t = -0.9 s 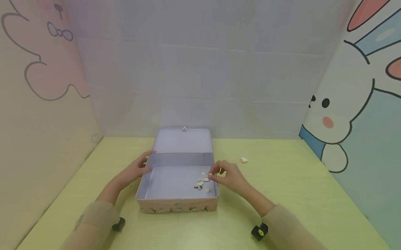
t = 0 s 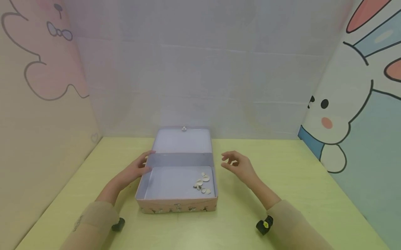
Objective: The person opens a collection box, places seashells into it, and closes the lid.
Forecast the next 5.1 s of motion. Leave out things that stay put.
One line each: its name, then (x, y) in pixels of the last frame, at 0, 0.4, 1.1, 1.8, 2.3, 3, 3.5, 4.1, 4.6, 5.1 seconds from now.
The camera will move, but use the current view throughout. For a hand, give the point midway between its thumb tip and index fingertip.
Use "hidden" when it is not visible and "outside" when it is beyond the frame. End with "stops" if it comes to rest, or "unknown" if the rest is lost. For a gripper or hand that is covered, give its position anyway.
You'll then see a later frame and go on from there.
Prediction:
larger white seashell: (244, 161) (244, 161) (244, 161) (243, 160) (243, 161) (243, 162) (245, 161) (243, 155) (234, 153) (221, 160)
right hand: (221, 160) (235, 154) (247, 153) (243, 157) (242, 160) (242, 162) (244, 161) (241, 156) (231, 155) (219, 162)

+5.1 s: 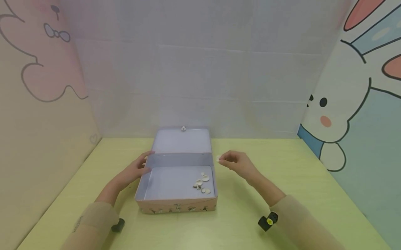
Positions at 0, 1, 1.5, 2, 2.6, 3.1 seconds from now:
larger white seashell: (220, 160) (206, 176) stops
left hand: (152, 160) (152, 162) (152, 162) (152, 161) (150, 146) (151, 145)
right hand: (218, 162) (206, 168) (209, 162) stops

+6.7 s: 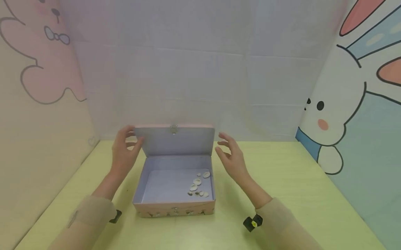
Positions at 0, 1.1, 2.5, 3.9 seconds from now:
pink tin box with hinged lid: (176, 178) (176, 182) (184, 172) (183, 176)
left hand: (137, 133) (134, 153) (148, 182) (154, 189)
right hand: (216, 141) (214, 156) (217, 179) (217, 187)

